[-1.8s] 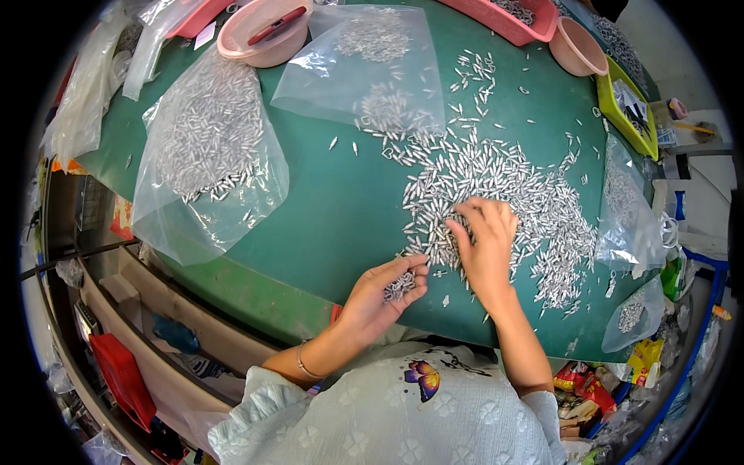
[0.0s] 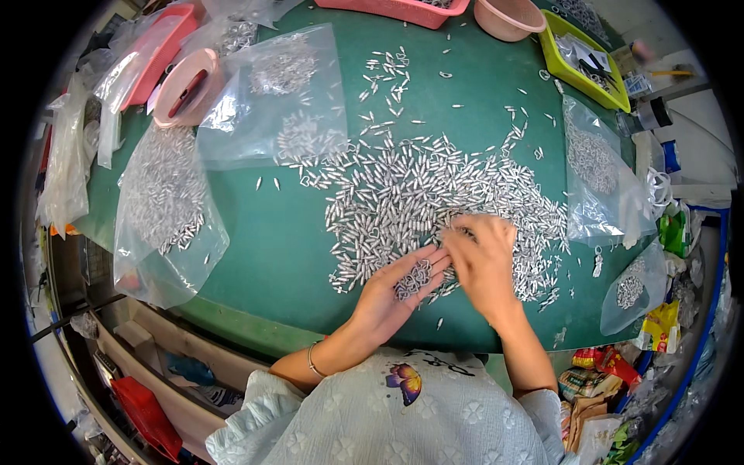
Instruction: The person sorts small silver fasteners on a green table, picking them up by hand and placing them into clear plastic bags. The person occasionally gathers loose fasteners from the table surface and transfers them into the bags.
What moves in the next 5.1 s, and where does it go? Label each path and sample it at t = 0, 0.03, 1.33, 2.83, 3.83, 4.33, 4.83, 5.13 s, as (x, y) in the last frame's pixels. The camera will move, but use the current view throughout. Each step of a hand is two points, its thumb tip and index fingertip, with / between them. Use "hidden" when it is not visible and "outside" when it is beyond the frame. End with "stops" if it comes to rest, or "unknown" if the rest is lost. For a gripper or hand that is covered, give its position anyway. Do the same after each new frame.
handful of silver ring fasteners: (413, 280) (413, 279) (413, 285) (462, 304) (478, 312) (480, 307) (479, 306) (476, 301)
left hand: (412, 257)/(432, 250) (412, 256)/(432, 249) (421, 259)/(440, 255) (475, 282)/(486, 277) (484, 285)/(491, 299) (492, 286)/(504, 283) (490, 287)/(503, 282) (486, 281)/(499, 275)
right hand: (452, 247)/(449, 238) (449, 250)/(445, 240) (444, 252)/(450, 219) (525, 280)/(529, 275) (523, 246)/(529, 239) (536, 249)/(539, 245) (531, 250)/(535, 247) (527, 265)/(531, 262)

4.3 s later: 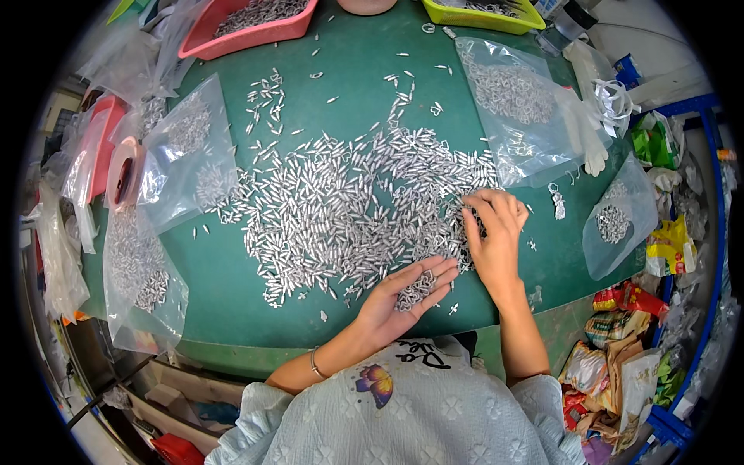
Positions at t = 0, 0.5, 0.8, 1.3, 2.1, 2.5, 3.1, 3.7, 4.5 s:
left hand: (419, 266)/(440, 258) (416, 267)/(438, 258) (411, 262)/(431, 251) (408, 265)/(428, 253) (406, 265)/(426, 252) (410, 272)/(435, 268) (415, 275)/(435, 268) stops
right hand: (465, 212)/(467, 205) (460, 213)/(463, 209) (456, 231)/(459, 227) (473, 225)/(476, 221) (480, 234)/(480, 228) (472, 228)/(478, 218) (462, 242)/(469, 235) (460, 250)/(463, 244) (460, 251)/(462, 244)

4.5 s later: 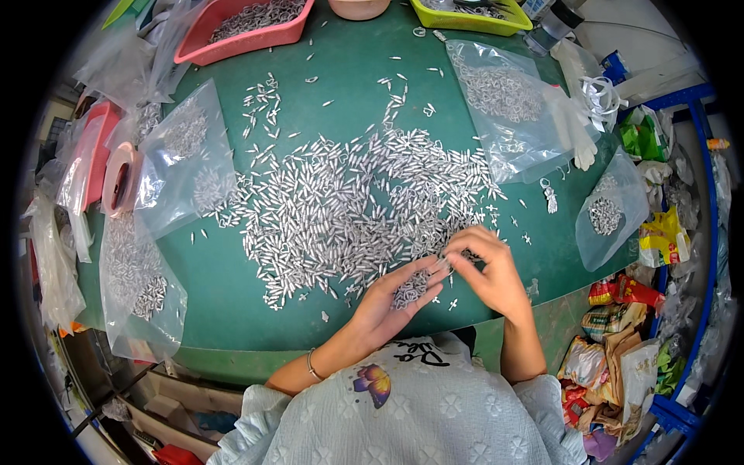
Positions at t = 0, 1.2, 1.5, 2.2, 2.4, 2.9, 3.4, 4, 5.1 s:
handful of silver ring fasteners: (410, 288) (408, 293) (401, 302) (412, 314) (412, 316) (406, 322) (398, 334) (408, 344) (412, 342)
left hand: (418, 266)/(434, 260) (410, 267)/(427, 261) (405, 269)/(421, 279) (416, 290)/(435, 286) (414, 293)/(435, 287) (402, 300)/(423, 294) (394, 305)/(414, 308) (414, 325)/(432, 325) (416, 316)/(438, 325)
right hand: (458, 247)/(459, 240) (452, 248)/(453, 238) (453, 260)/(456, 248) (461, 263)/(465, 259) (460, 257)/(463, 251) (437, 304)/(436, 298) (456, 264)/(459, 260) (438, 276)/(439, 269) (480, 266)/(485, 257)

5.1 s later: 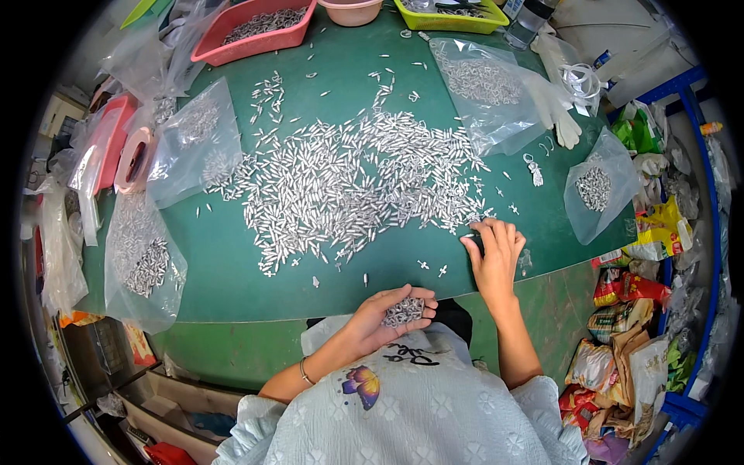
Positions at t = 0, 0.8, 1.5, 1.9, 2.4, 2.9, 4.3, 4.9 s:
handful of silver ring fasteners: (403, 312) (403, 302) (393, 293) (387, 283) (382, 283) (378, 272) (372, 244) (383, 247)
left hand: (406, 284)/(429, 295) (406, 278)/(428, 277) (389, 271)/(410, 264) (383, 258)/(401, 252) (379, 253)/(398, 251) (372, 247)/(391, 241) (363, 219)/(384, 214) (377, 224)/(397, 222)
right hand: (469, 238)/(474, 228) (472, 227)/(478, 219) (408, 224)/(409, 216) (425, 221)/(426, 215) (408, 244)/(410, 231) (398, 215)/(398, 203) (407, 183)/(410, 177) (437, 137)/(439, 133)

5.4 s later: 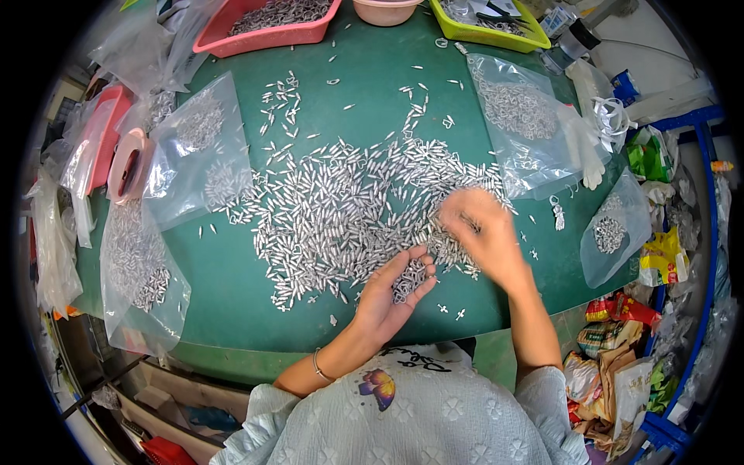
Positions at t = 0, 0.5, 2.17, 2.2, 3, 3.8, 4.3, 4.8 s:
handful of silver ring fasteners: (408, 280) (404, 285) (409, 289) (409, 288) (414, 295) (409, 297) (412, 296) (395, 299)
left hand: (399, 252)/(422, 251) (394, 253)/(422, 253) (400, 257)/(424, 257) (400, 257)/(424, 255) (412, 274)/(426, 265) (409, 275)/(423, 265) (408, 274)/(423, 266) (380, 261)/(400, 276)
right hand: (447, 220)/(448, 212) (456, 193)/(460, 187) (454, 249)/(457, 242) (450, 251)/(453, 243) (444, 207)/(449, 201) (438, 228)/(444, 222) (445, 208)/(453, 179) (460, 266)/(455, 253)

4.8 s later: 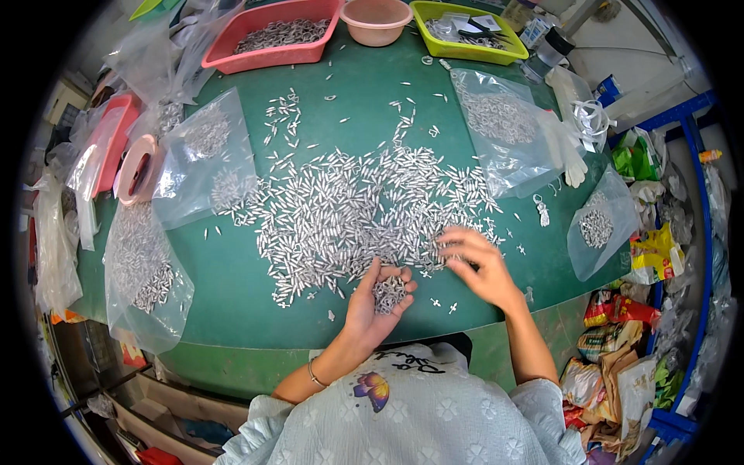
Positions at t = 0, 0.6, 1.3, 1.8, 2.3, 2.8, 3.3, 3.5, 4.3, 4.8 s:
handful of silver ring fasteners: (389, 294) (379, 296) (385, 299) (385, 298) (385, 299) (398, 290) (388, 293) (391, 285) (382, 246) (380, 242)
left hand: (374, 260)/(393, 272) (369, 258)/(379, 279) (376, 262)/(384, 283) (377, 262)/(386, 283) (378, 263)/(386, 284) (385, 260)/(408, 261) (381, 261)/(400, 266) (386, 255)/(403, 259) (369, 217)/(389, 217) (364, 217)/(386, 214)
right hand: (449, 262)/(444, 250) (435, 285)/(427, 257) (458, 227)/(460, 216) (459, 229)/(460, 223) (451, 214)/(455, 211) (427, 234)/(426, 224) (407, 227)/(402, 207) (433, 151)/(433, 141) (407, 163)/(410, 158) (400, 153)/(406, 146)

